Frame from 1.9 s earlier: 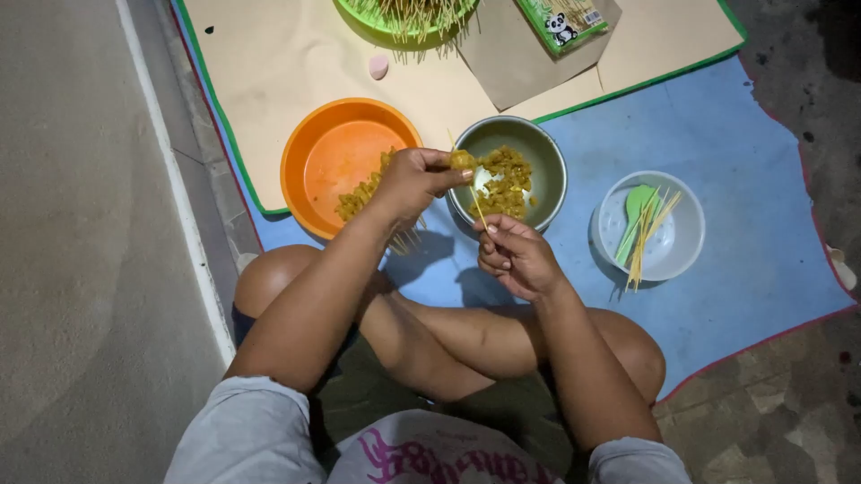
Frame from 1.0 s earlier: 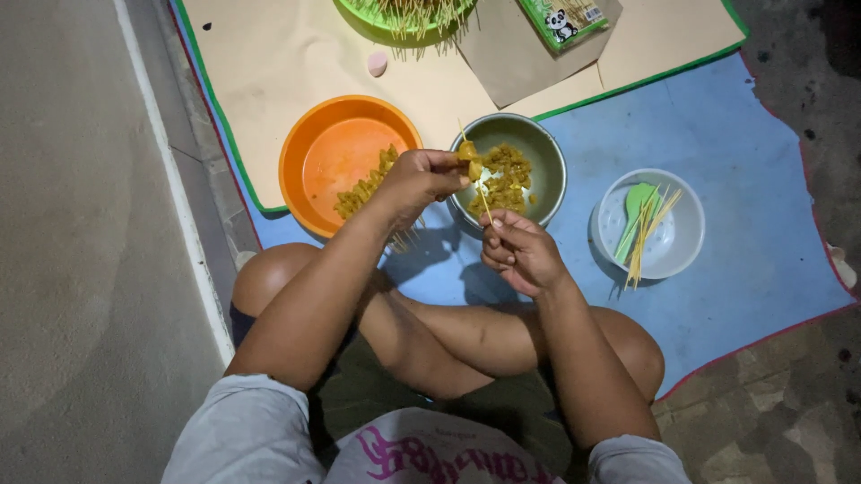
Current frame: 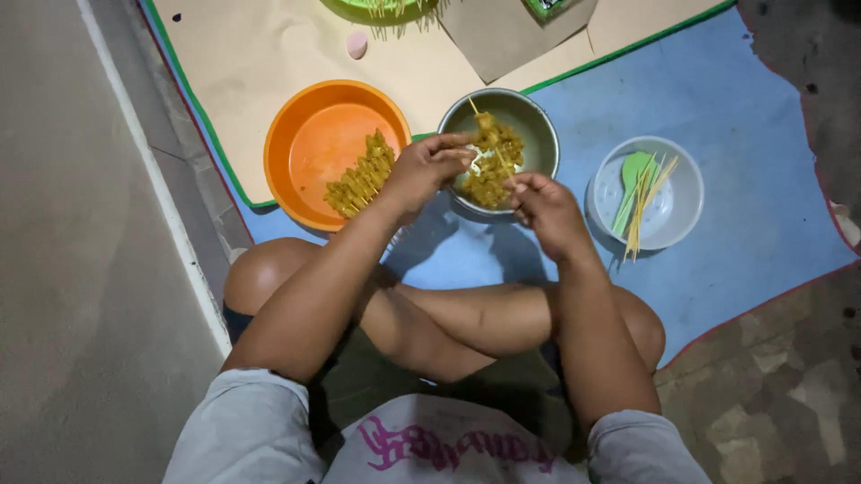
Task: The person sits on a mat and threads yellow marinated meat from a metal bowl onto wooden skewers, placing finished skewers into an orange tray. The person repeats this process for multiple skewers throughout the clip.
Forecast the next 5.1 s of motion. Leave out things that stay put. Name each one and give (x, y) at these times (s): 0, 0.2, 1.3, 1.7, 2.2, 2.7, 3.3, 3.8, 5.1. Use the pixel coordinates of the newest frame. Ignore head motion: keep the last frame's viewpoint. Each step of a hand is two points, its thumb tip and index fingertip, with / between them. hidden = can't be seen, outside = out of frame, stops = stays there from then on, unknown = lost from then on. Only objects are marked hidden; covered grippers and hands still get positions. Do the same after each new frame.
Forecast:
wooden skewer with yellow meat: (495, 145) (539, 138) (565, 124) (565, 123) (569, 122) (570, 124) (565, 125) (507, 149) (473, 164)
yellow marinated meat piece: hidden hidden hidden hidden hidden hidden (488, 123) (439, 116) (425, 113)
left hand: (472, 164)/(472, 140) (474, 181)/(481, 144) (501, 165)/(491, 152) (493, 162)/(488, 142) (498, 146)/(502, 127) (498, 145)/(501, 127) (503, 145)/(501, 113) (446, 114)/(439, 108) (437, 111)/(432, 104)
right hand: (519, 189)/(508, 181) (560, 174)/(544, 170) (589, 168)/(572, 162) (589, 166)/(572, 160) (592, 165)/(575, 159) (592, 168)/(576, 163) (586, 171)/(568, 163) (535, 193)/(523, 188) (503, 196)/(491, 196)

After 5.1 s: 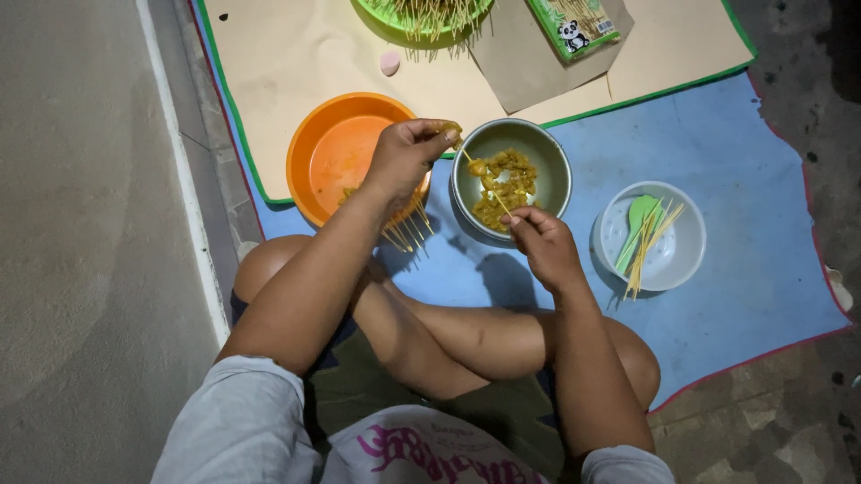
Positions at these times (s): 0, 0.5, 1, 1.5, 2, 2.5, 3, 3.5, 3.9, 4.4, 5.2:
left hand: (463, 132)/(458, 124) (465, 132)/(460, 129) (458, 129)/(456, 128) (456, 126)/(455, 126) (453, 121)/(452, 126) (460, 128)/(456, 128) (462, 131)/(460, 130) (466, 139)/(464, 140) (462, 147)/(460, 147) (461, 150)/(460, 153) (454, 142)/(462, 137)

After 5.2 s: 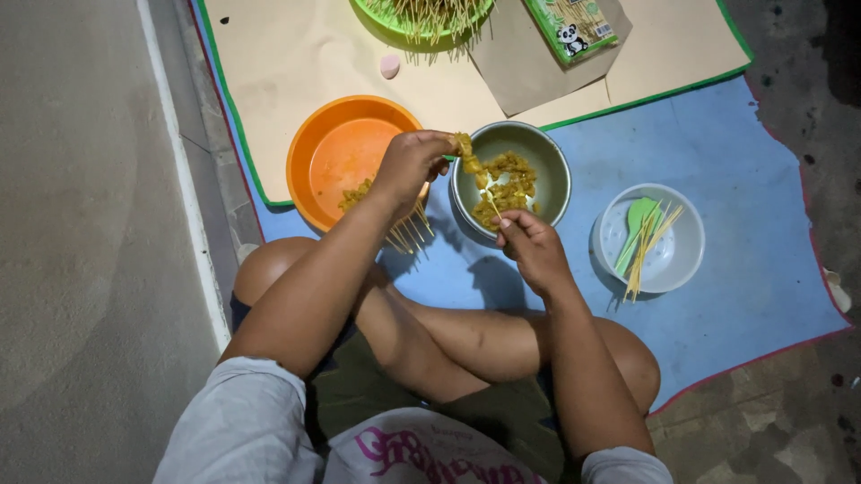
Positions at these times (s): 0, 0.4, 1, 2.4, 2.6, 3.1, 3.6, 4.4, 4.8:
wooden skewer with yellow meat: (482, 180) (479, 183) (477, 182) (487, 179) (487, 176) (471, 192) (425, 188) (420, 171) (420, 170)
yellow marinated meat piece: (463, 145) (461, 153) (463, 152) (468, 147) (464, 144) (448, 165) (400, 166) (402, 157) (403, 154)
left hand: (454, 144)/(462, 139) (462, 143)/(461, 137) (459, 136)/(457, 135) (466, 137)/(460, 134) (451, 128)/(448, 128) (329, 64)/(332, 58) (330, 63)/(335, 65) (341, 68)/(345, 61) (345, 66)/(347, 58)
right hand: (504, 221)/(492, 217) (502, 221)/(490, 220) (499, 225)/(489, 223) (504, 217)/(499, 212) (506, 219)/(499, 213) (497, 226)/(491, 220) (453, 215)/(448, 212) (442, 194)/(443, 199) (423, 192)/(441, 180)

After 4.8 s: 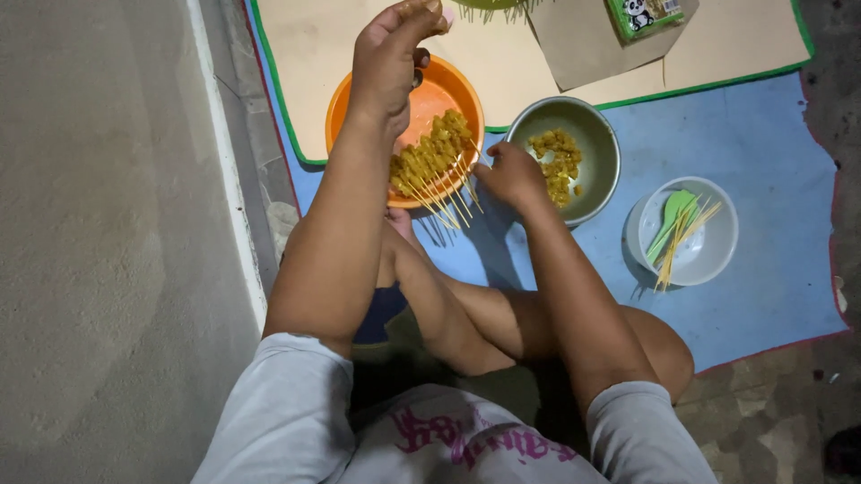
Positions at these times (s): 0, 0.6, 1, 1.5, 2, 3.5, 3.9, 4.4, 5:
bare wooden skewer: hidden hidden hidden hidden hidden (701, 216) (725, 170) (654, 162) (648, 151)
left hand: (437, 19)/(436, 9) (442, 18)/(437, 14) (439, 19)/(438, 10) (452, 26)/(452, 27) (520, 94)/(510, 84) (540, 124)/(532, 106) (534, 149)/(538, 123) (535, 193)/(544, 171) (556, 193)/(551, 184)
right hand: (474, 165)/(489, 153) (487, 176)/(492, 165) (485, 178)/(485, 169) (560, 173)/(567, 165) (694, 239)/(698, 264) (654, 247)/(665, 252) (689, 211)/(682, 212) (654, 214)/(637, 207) (659, 197)/(642, 192)

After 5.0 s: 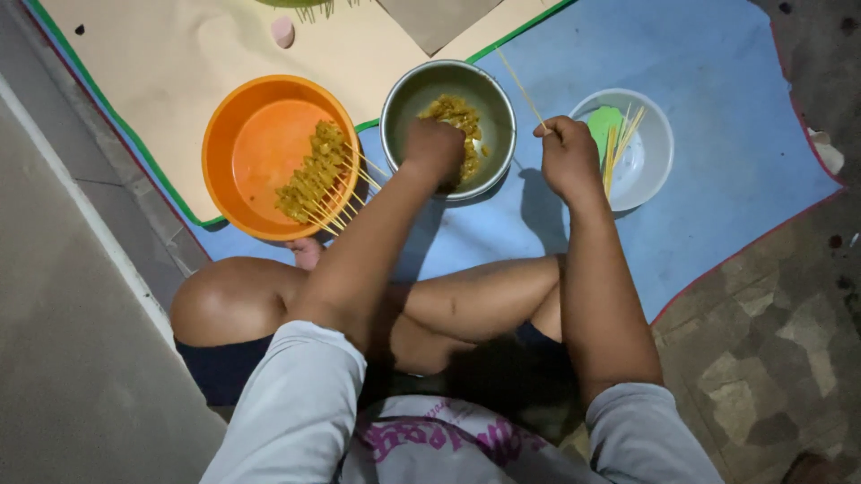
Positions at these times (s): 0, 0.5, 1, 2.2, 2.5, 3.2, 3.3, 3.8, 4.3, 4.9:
left hand: (457, 165)/(450, 156) (462, 159)/(455, 153) (468, 158)/(463, 156) (448, 143)/(438, 149) (434, 136)/(429, 145) (437, 134)/(431, 139) (434, 134)/(426, 146) (440, 122)/(439, 131) (454, 141)/(456, 114) (437, 126)/(432, 128)

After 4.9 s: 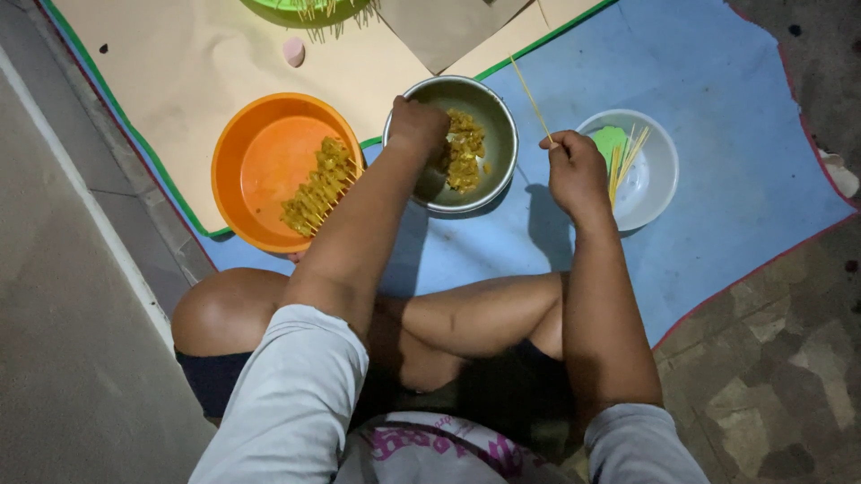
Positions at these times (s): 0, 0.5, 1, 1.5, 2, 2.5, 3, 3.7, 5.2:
bare wooden skewer: (531, 101) (531, 98) (528, 99) (530, 101) (532, 100) (532, 100) (532, 102) (442, 143) (404, 167)
yellow marinated meat piece: hidden hidden hidden hidden hidden hidden (460, 106) (346, 113) (345, 120)
left hand: (438, 140)/(433, 141) (458, 151)/(448, 144) (459, 148)/(454, 136) (453, 130)/(463, 127) (455, 128)/(464, 121) (467, 133)/(468, 103) (461, 123)/(466, 92) (349, 113)/(348, 100) (350, 116)/(350, 109)
right hand: (557, 147)/(543, 144) (558, 141)/(541, 142) (556, 142)/(540, 141) (556, 145)/(540, 144) (558, 144)/(542, 143) (557, 143)/(542, 143) (554, 144)/(539, 143) (491, 186)/(479, 177) (442, 198)/(434, 194)

